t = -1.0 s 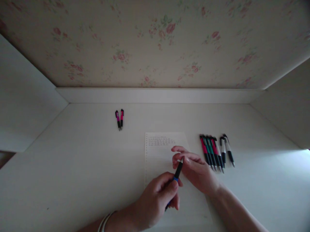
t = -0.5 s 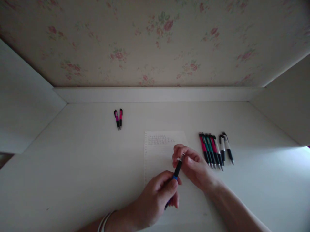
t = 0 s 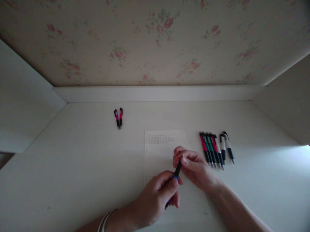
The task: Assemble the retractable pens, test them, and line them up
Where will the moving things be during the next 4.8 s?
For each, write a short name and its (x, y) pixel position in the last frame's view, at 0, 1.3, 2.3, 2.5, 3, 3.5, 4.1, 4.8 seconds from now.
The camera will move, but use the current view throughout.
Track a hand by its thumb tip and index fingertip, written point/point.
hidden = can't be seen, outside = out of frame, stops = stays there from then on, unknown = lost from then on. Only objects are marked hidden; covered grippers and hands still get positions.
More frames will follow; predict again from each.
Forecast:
blue retractable pen: (175, 179) (176, 183) (183, 178) (183, 172) (193, 147) (185, 136) stops
left hand: (178, 178)/(180, 185) (185, 187)/(184, 192) (196, 220)/(198, 206) (196, 223)/(199, 193) (183, 206)/(188, 200) (184, 197)/(185, 200) stops
right hand: (182, 159)/(179, 161) (186, 160)/(183, 165) (181, 163)/(173, 140) (183, 154)/(177, 148) (179, 135)/(174, 147) (174, 135)/(173, 140) (175, 134)/(175, 140) (177, 134)/(177, 140)

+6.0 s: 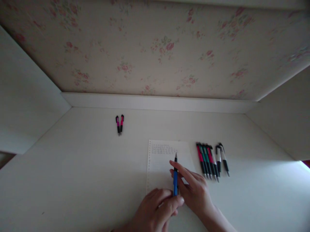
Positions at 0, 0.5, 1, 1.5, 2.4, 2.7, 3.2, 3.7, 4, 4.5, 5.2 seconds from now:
blue retractable pen: (175, 182) (199, 150) (197, 157) stops
purple retractable pen: (118, 125) (118, 125) (118, 125) (118, 126) (166, 159) (174, 169) (172, 170) (188, 169) (170, 170) (167, 171) (161, 181)
left hand: (172, 208)/(183, 201) (167, 186)/(170, 176) (117, 135)/(116, 138) (120, 130)/(115, 134) (160, 170)/(159, 181) (173, 180)/(173, 189) (172, 180)/(171, 191) (161, 167)/(164, 167) (165, 173)/(168, 171) (163, 176)/(163, 174) (163, 182)/(168, 186)
right hand: (177, 173)/(170, 163) (197, 159)/(197, 148) (192, 162)/(187, 155) (182, 167)/(176, 166) (173, 177)/(164, 168) (172, 175)/(170, 185) (173, 169)/(170, 178) (179, 168)/(176, 163) (176, 175)/(169, 162) (183, 161)/(180, 166) (174, 171)/(180, 185)

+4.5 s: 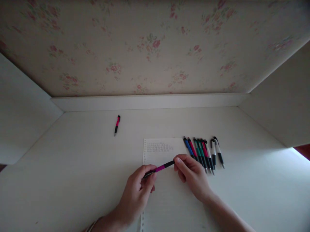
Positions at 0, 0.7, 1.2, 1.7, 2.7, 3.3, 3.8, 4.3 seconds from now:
purple retractable pen: (160, 168) (154, 179) (150, 178) (151, 183) (149, 185) (149, 179) (147, 184) (149, 184)
left hand: (157, 174)/(158, 171) (158, 179)/(163, 183) (156, 171)/(154, 186) (163, 183)/(161, 183) (158, 176)/(154, 191) (156, 181)/(157, 181) (154, 177)/(152, 190) (158, 186)/(159, 189)
right hand: (176, 158)/(175, 163) (168, 168)/(174, 181) (167, 174)/(165, 171) (167, 169)/(176, 183) (166, 179)/(166, 185) (167, 175)/(170, 186) (166, 180)/(162, 183) (166, 177)/(169, 189)

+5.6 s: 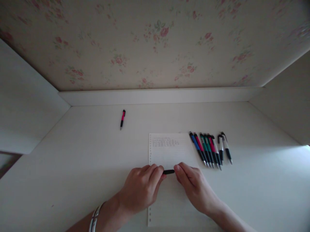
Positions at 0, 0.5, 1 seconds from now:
purple retractable pen: (158, 173) (156, 182) (159, 174)
left hand: (163, 176)/(163, 174) (163, 180)/(157, 193) (165, 175)/(165, 180)
right hand: (175, 167)/(182, 182) (174, 178)/(173, 186) (188, 158)/(188, 175)

